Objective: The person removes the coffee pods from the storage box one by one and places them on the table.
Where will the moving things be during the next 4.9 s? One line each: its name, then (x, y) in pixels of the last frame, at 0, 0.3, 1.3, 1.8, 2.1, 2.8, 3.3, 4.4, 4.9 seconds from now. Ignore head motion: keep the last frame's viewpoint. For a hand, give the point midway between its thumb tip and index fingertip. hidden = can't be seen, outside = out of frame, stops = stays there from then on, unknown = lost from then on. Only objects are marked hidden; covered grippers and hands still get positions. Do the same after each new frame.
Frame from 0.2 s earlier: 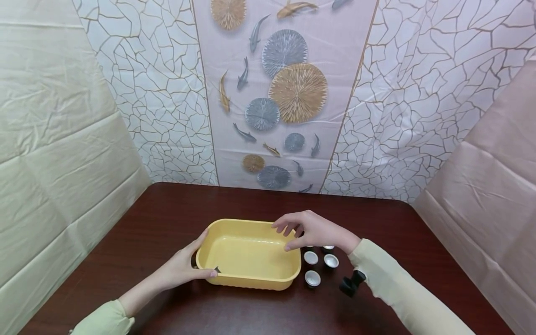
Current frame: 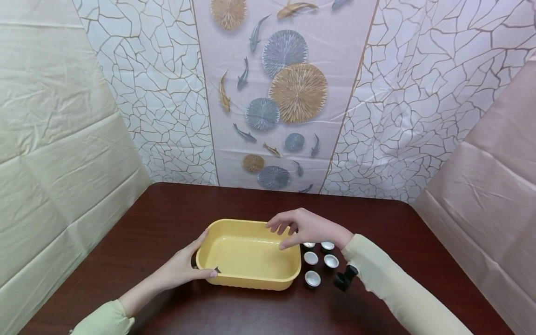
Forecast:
dark coffee pod with silver lid: (217, 270) (217, 270) (217, 270) (217, 270) (217, 270) (217, 269) (220, 266) (235, 252) (238, 252)
right hand: (277, 236) (266, 236) (233, 248) (223, 257) (221, 264) (224, 270) (228, 267) (243, 253) (240, 258)

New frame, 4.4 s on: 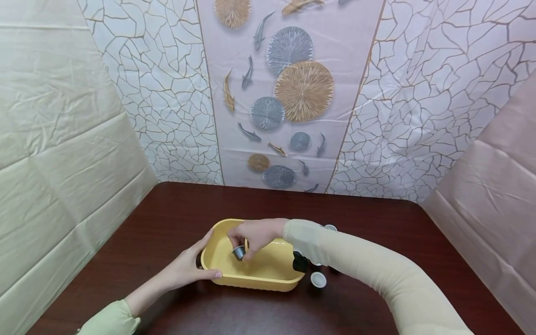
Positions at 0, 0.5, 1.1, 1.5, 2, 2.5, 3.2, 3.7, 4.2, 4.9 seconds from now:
dark coffee pod with silver lid: (240, 252) (243, 253) (245, 249) (246, 248) (249, 246) (254, 244) (268, 231) (285, 233) (303, 239) (330, 255)
right hand: (247, 254) (245, 258) (249, 252) (250, 250) (252, 250) (256, 246) (271, 233) (286, 234) (305, 238) (331, 255)

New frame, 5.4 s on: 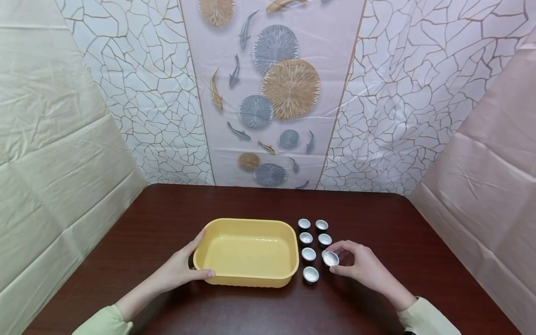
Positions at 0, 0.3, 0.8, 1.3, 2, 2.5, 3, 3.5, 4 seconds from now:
dark coffee pod with silver lid: (331, 260) (332, 268) (332, 274) stops
right hand: (333, 258) (334, 267) (334, 274) stops

